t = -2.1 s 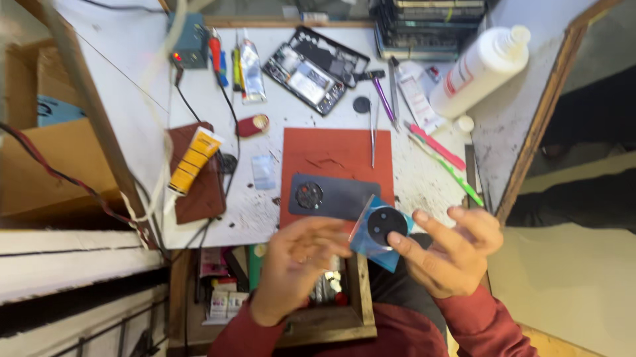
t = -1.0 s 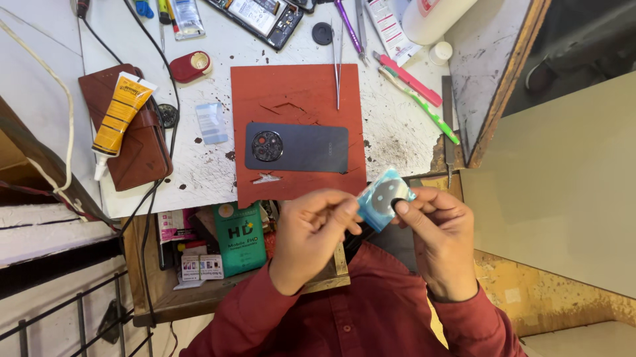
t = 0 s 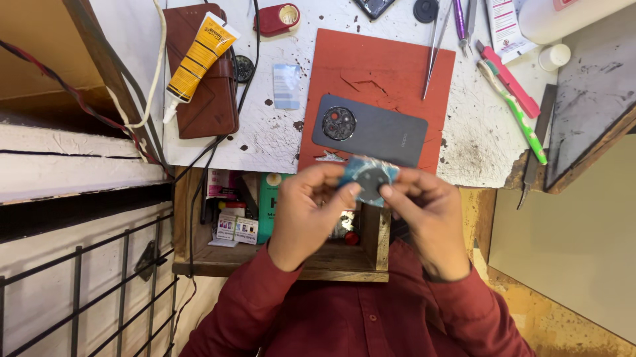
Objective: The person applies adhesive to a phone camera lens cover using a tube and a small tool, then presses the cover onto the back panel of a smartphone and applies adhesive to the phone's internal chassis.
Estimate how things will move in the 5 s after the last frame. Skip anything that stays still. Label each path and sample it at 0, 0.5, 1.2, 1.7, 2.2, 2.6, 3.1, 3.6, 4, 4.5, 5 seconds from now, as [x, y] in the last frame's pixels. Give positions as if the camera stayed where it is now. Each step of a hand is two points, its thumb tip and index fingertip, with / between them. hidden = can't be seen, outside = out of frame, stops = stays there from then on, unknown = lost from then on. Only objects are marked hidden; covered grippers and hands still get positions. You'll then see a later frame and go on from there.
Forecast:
round black camera lens cover: [372, 182] [367, 175] [376, 203] [378, 225] [380, 211] [383, 221] [398, 198] [396, 207] [392, 209] [401, 208] [399, 210]
blue plastic backing film: [367, 179] [358, 169] [362, 206] [363, 222] [368, 206] [374, 216] [392, 193] [387, 203] [385, 207] [369, 211] [371, 212]
left hand: [356, 190]/[356, 176] [310, 161]/[318, 161] [353, 194]/[358, 197] [365, 197]/[369, 204] [353, 184]/[357, 190] [364, 189]/[369, 197] [374, 199]/[371, 161] [361, 201]/[367, 167] [355, 201]/[365, 160] [355, 205]/[358, 204] [353, 208]/[352, 207]
right hand: [384, 192]/[384, 181] [376, 184]/[382, 185] [378, 208]/[388, 170] [377, 211]/[385, 203] [389, 209]/[412, 164] [398, 221]/[415, 165] [408, 200]/[414, 158] [408, 209]/[413, 167] [404, 210]/[415, 166] [393, 213]/[402, 191] [393, 214]/[399, 206]

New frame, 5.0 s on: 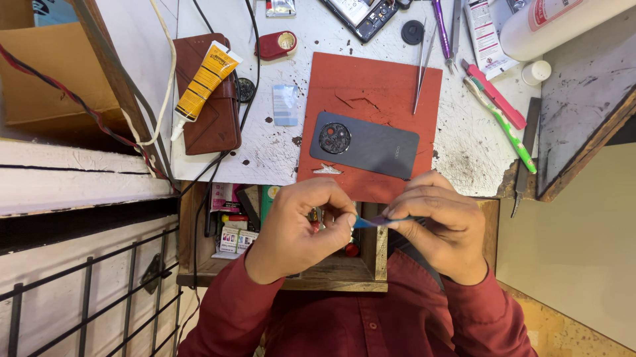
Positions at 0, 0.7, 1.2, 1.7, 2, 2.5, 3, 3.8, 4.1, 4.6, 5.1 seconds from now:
round black camera lens cover: [392, 220] [373, 236] [369, 228] [373, 225] [384, 202] [374, 191] [384, 185] [342, 160] [364, 167] [373, 168] [381, 150]
blue plastic backing film: [366, 222] [371, 227] [363, 220] [367, 215] [376, 204] [376, 198] [385, 194] [508, 111] [520, 79] stops
left hand: [349, 219]/[347, 218] [353, 213]/[351, 215] [349, 204]/[347, 206] [357, 201]/[356, 197] [361, 204]/[376, 195] [360, 197]/[358, 202] [362, 198]/[353, 183] [324, 175]/[325, 172] [346, 182]/[346, 177] [357, 186]/[356, 183] [328, 168]/[319, 107]
right hand: [386, 224]/[392, 216] [376, 235]/[383, 230] [383, 230]/[402, 168] [386, 227]/[395, 190] [393, 207]/[405, 177] [382, 208]/[397, 176] [379, 201]/[379, 190] [488, 148]/[531, 124] [399, 192]/[402, 175] [376, 187]/[378, 187] [385, 167]/[387, 168]

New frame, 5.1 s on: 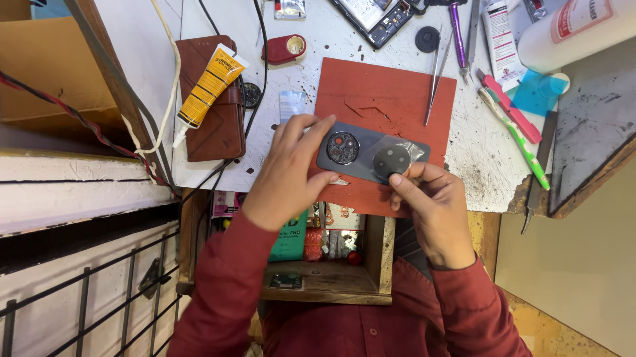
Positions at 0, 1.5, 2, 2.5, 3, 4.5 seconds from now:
round black camera lens cover: [392, 163] [367, 166] [359, 163] stops
dark gray phone back panel: [373, 155] [389, 160] stops
left hand: [336, 179]/[330, 117] [335, 162]/[338, 132] [334, 161]/[338, 129] [331, 154]/[340, 130] [342, 166]/[340, 129] [343, 165]/[339, 132]
right hand: [395, 181]/[397, 182] [381, 179]/[379, 183] [374, 177]/[371, 180] [373, 174]/[371, 178] stops

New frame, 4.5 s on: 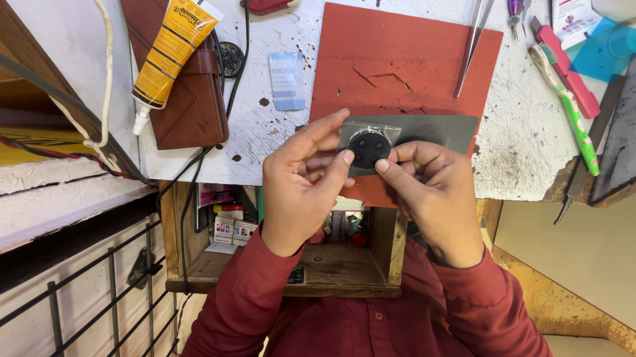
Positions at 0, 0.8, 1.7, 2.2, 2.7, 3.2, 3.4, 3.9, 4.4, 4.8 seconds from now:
round black camera lens cover: [369, 150] [367, 148] [366, 148] [365, 148] [373, 179] [381, 186] [383, 187] [391, 187] [384, 188] [382, 190]
dark gray phone back panel: [406, 145] [405, 144] [403, 145] [404, 145] [403, 199] [401, 201] [405, 203] [407, 205] [400, 206] [398, 208]
left hand: [348, 156]/[344, 112] [345, 155]/[341, 110] [346, 155]/[343, 112] [344, 155]/[341, 112] [347, 173]/[372, 129] [359, 178]/[387, 137] [361, 181]/[384, 140] [373, 181]/[391, 136] [402, 191]/[354, 116] [399, 188]/[324, 109]
right hand: [382, 162]/[381, 170] [390, 157]/[393, 158] [390, 150]/[391, 150] [388, 150]/[391, 150] [400, 208]/[400, 148] [404, 204]/[414, 159] [407, 206]/[417, 160] [409, 206]/[422, 162] [406, 206]/[421, 165] [407, 211]/[422, 169]

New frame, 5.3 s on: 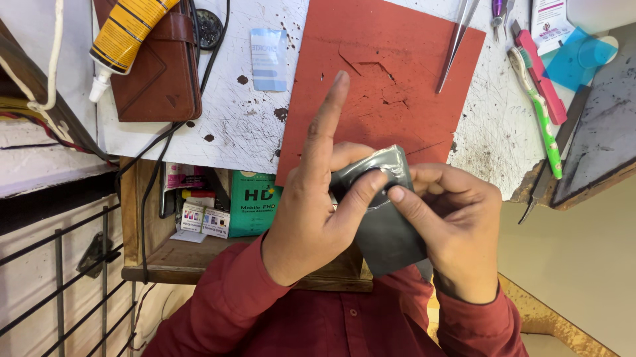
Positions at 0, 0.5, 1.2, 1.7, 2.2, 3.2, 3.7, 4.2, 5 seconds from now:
round black camera lens cover: [374, 184] [391, 181] [398, 183] [398, 182] [399, 184] [408, 199] [396, 213] [430, 225] [368, 229]
dark gray phone back panel: [381, 210] [387, 208] [389, 211] [390, 210] [388, 212] [393, 224] [387, 233] [411, 243] [361, 231]
left hand: [384, 174]/[328, 89] [375, 179]/[369, 182] [381, 185]/[372, 186] [380, 185]/[372, 185] [380, 189]/[373, 184] [382, 202]/[381, 166] [388, 180]/[378, 164] [379, 213]/[387, 134] [344, 160]/[345, 130]
right hand: [396, 197]/[398, 176] [412, 190]/[412, 172] [409, 188]/[409, 177] [418, 184]/[413, 175] [408, 192]/[407, 181] [413, 183]/[410, 169] [391, 223]/[396, 162] [410, 227]/[424, 164] [330, 257]/[383, 157]

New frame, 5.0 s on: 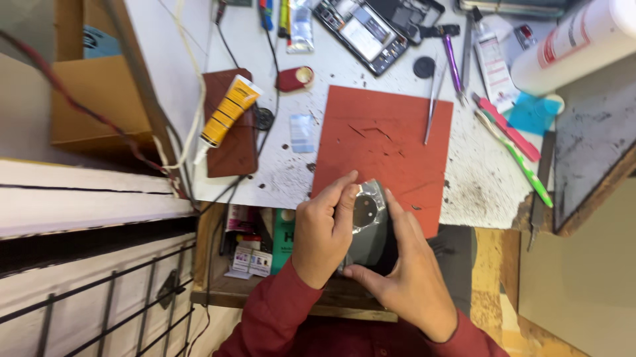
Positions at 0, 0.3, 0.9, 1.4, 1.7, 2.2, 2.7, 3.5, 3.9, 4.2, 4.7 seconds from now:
round black camera lens cover: [362, 210] [290, 147] [236, 141] stops
dark gray phone back panel: [366, 230] [315, 161] [270, 150] stops
black phone chassis with silver plate: hidden hidden hidden outside outside [405, 181] [397, 164] [396, 169] stops
left hand: [353, 187]/[354, 171] [215, 183]/[252, 207] [169, 213]/[223, 214] [209, 211]/[249, 203] [211, 205]/[248, 203] [395, 203]/[399, 182] [369, 190]/[370, 175] [294, 195]/[291, 179] [187, 289]/[203, 312] [206, 261]/[219, 280] [298, 165]/[302, 157]
right hand: [350, 268]/[384, 190] [328, 196]/[340, 132] [326, 127]/[336, 56] outside outside [416, 131]/[401, 131] [402, 205]/[416, 125] [494, 199]/[505, 187] [512, 252]/[529, 266] [534, 244]/[511, 215] [530, 216]/[537, 206]

